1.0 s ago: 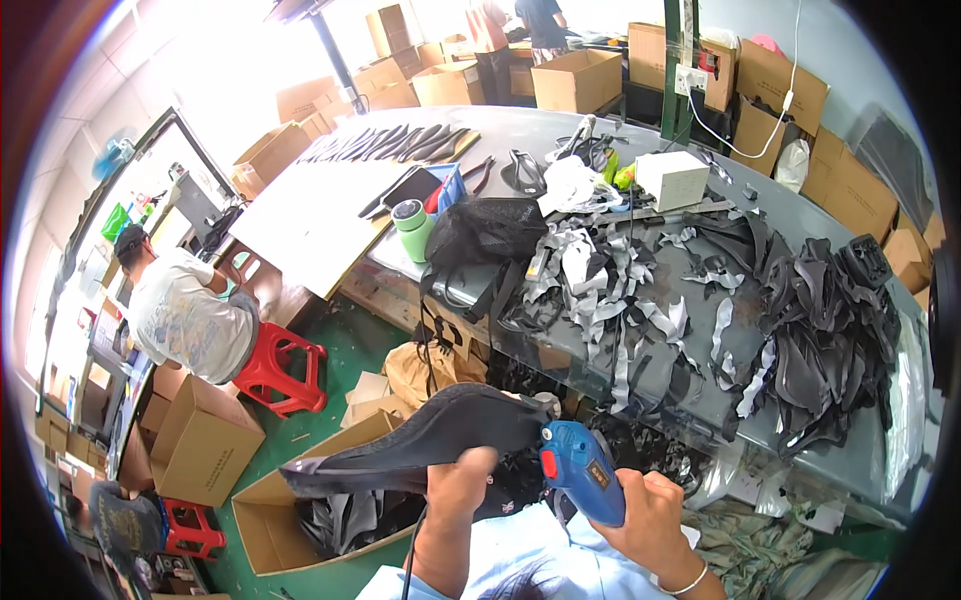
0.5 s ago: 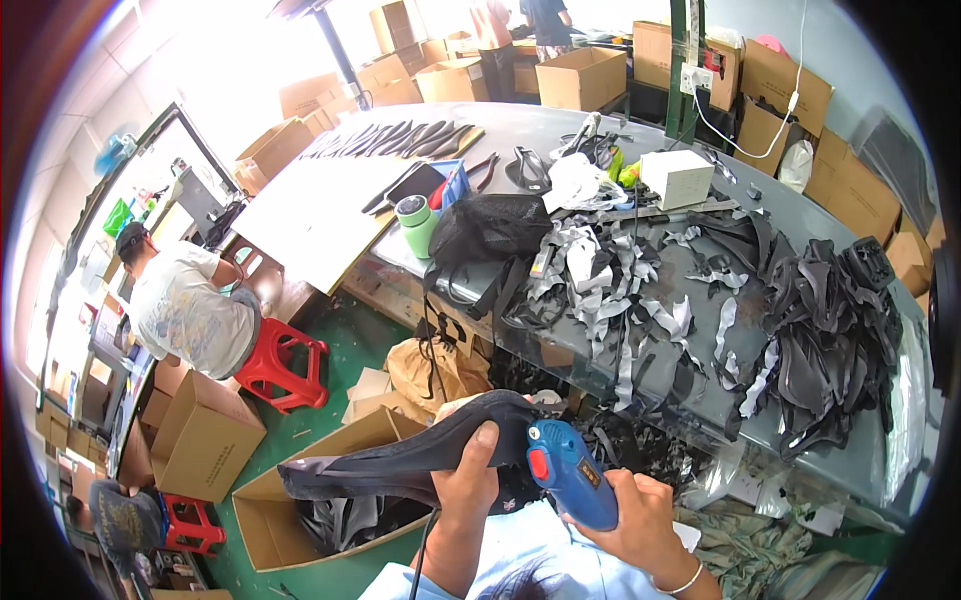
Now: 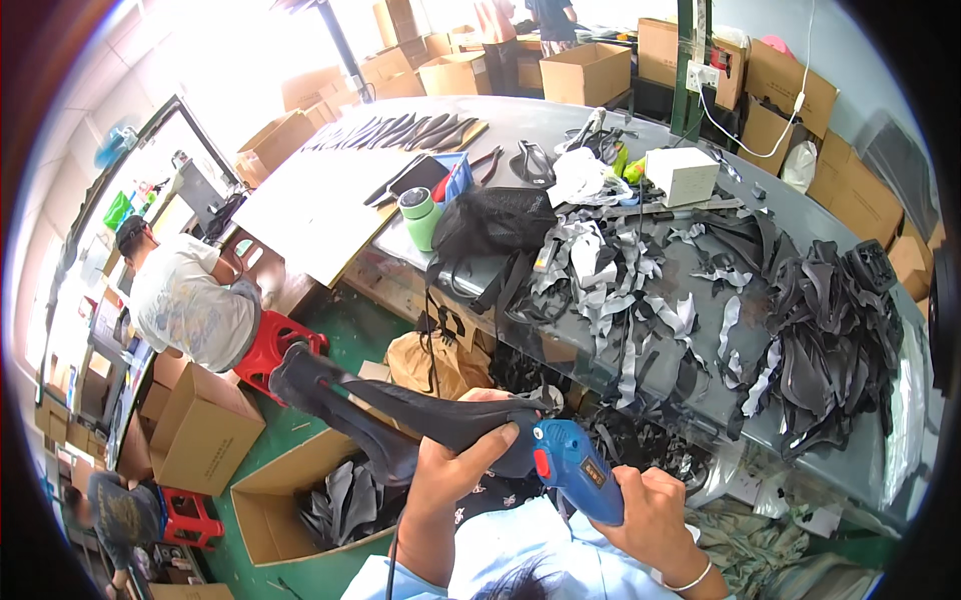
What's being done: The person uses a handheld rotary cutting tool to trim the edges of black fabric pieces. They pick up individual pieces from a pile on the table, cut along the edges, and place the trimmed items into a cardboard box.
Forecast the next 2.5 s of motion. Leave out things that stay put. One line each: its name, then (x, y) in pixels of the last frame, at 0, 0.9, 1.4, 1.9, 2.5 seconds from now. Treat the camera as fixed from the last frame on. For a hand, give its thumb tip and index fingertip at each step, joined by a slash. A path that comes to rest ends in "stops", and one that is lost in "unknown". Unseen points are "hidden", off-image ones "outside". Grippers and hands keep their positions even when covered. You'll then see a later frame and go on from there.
blue handheld rotary cutter: (578, 471) (561, 487) (616, 439) (591, 462) (595, 457)
black U-shaped fabric piece: (420, 415) (461, 429) (510, 401) (469, 406) (467, 441)
left hand: (509, 431)/(514, 405) (555, 455)/(560, 436) (556, 485)/(564, 460) (495, 371)/(495, 354) (523, 409)/(523, 373)
right hand: (585, 513)/(612, 481) (554, 542)/(586, 496) (584, 499)/(627, 455) (579, 519)/(616, 475) (588, 510)/(624, 468)

